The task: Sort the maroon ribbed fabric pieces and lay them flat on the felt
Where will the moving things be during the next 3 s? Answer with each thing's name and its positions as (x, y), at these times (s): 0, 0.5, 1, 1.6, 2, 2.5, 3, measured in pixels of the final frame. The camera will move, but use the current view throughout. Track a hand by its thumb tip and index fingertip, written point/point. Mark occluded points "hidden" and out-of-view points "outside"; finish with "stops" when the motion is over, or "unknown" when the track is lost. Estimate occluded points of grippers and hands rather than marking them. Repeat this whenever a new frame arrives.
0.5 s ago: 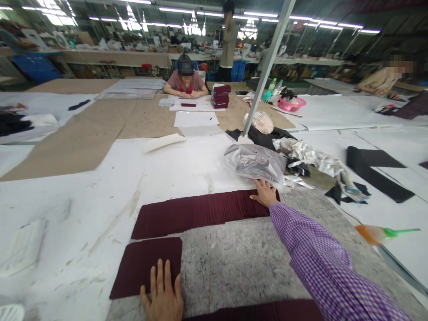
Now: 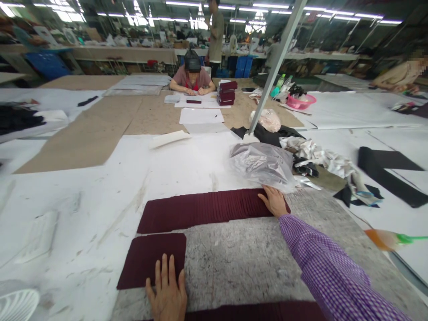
maroon ribbed fabric piece: (274, 202) (275, 203) (273, 203) (269, 203) (266, 203) stops
right hand: (261, 194)/(262, 186) (262, 204)/(262, 194) (247, 203)/(245, 193) (251, 194)/(249, 190) (248, 192)/(247, 189) stops

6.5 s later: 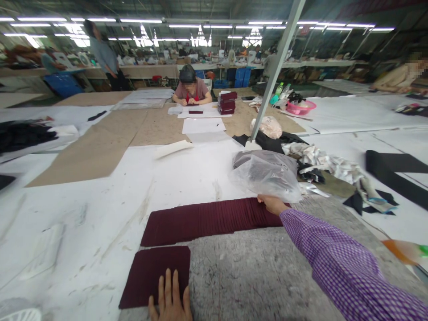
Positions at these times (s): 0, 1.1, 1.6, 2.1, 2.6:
right hand: (259, 202)/(259, 199) (266, 211)/(266, 200) (272, 213)/(272, 204) (259, 210)/(264, 199) unknown

